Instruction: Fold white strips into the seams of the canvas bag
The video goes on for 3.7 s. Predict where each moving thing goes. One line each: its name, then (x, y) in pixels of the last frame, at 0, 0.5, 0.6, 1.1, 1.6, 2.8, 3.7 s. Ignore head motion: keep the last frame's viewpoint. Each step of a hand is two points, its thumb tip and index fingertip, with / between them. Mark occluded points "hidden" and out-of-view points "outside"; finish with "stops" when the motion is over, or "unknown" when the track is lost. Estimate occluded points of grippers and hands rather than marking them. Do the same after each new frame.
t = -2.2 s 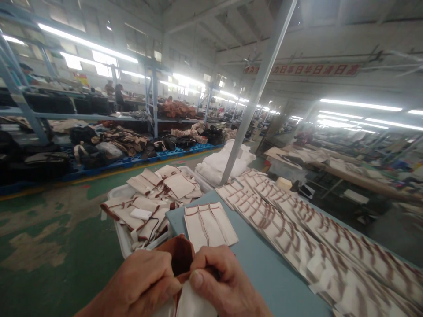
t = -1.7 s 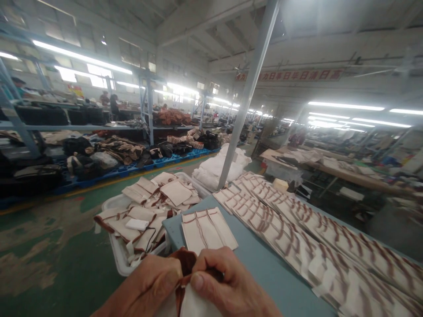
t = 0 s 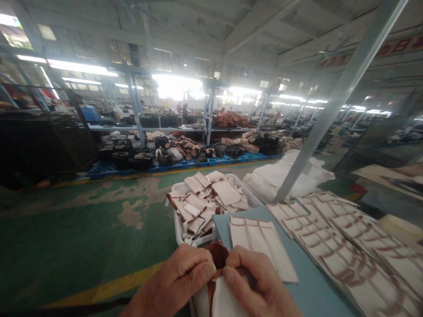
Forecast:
cream canvas bag with brown trim: (217, 291) (217, 290) (219, 291) (228, 288) (231, 289) (257, 300) (278, 301)
left hand: (215, 265)/(199, 286) (217, 271)/(199, 292) (218, 267)/(202, 292) (211, 252)/(206, 278) (218, 266)/(210, 275) (233, 269)/(223, 277) (263, 266)/(242, 270)
right hand: (222, 266)/(231, 285) (224, 271)/(234, 289) (224, 269)/(234, 287) (232, 261)/(244, 280) (236, 260)/(246, 277) (262, 276)/(270, 284) (281, 277)/(286, 284)

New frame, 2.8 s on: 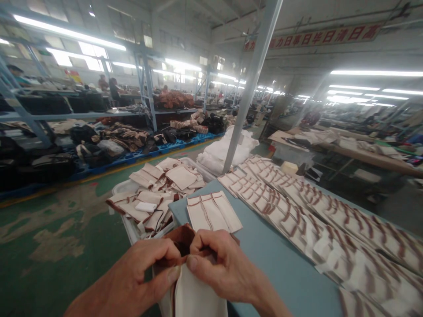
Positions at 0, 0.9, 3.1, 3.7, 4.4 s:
cream canvas bag with brown trim: (192, 286) (212, 272) (221, 280) (212, 280) (211, 270)
left hand: (170, 267)/(161, 280) (201, 246)/(182, 259) (194, 251)/(201, 252) (198, 255)/(207, 258) (196, 239)/(196, 249)
right hand: (191, 263)/(200, 265) (212, 250)/(216, 255) (219, 239)/(220, 251) (213, 246)/(221, 256) (208, 239)/(214, 245)

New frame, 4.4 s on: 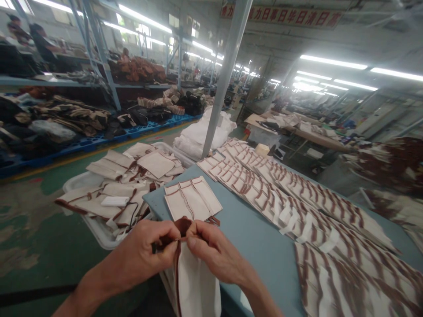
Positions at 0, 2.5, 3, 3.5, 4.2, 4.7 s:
cream canvas bag with brown trim: (192, 277) hidden hidden (165, 269) (186, 309) outside
short white strip: hidden hidden hidden (260, 310) outside outside

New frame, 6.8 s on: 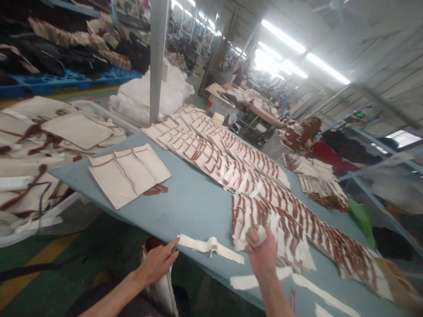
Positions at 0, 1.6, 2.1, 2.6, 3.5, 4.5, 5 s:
cream canvas bag with brown trim: (160, 284) hidden outside outside outside outside outside
long white strip stack: (211, 246) (77, 284) stops

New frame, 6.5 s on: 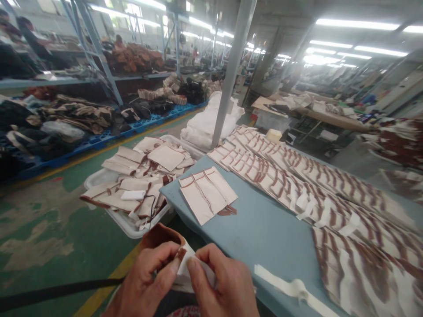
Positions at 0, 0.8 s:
short white strip: (192, 267) (196, 257)
right hand: (192, 257)/(191, 274) (197, 248)/(195, 266)

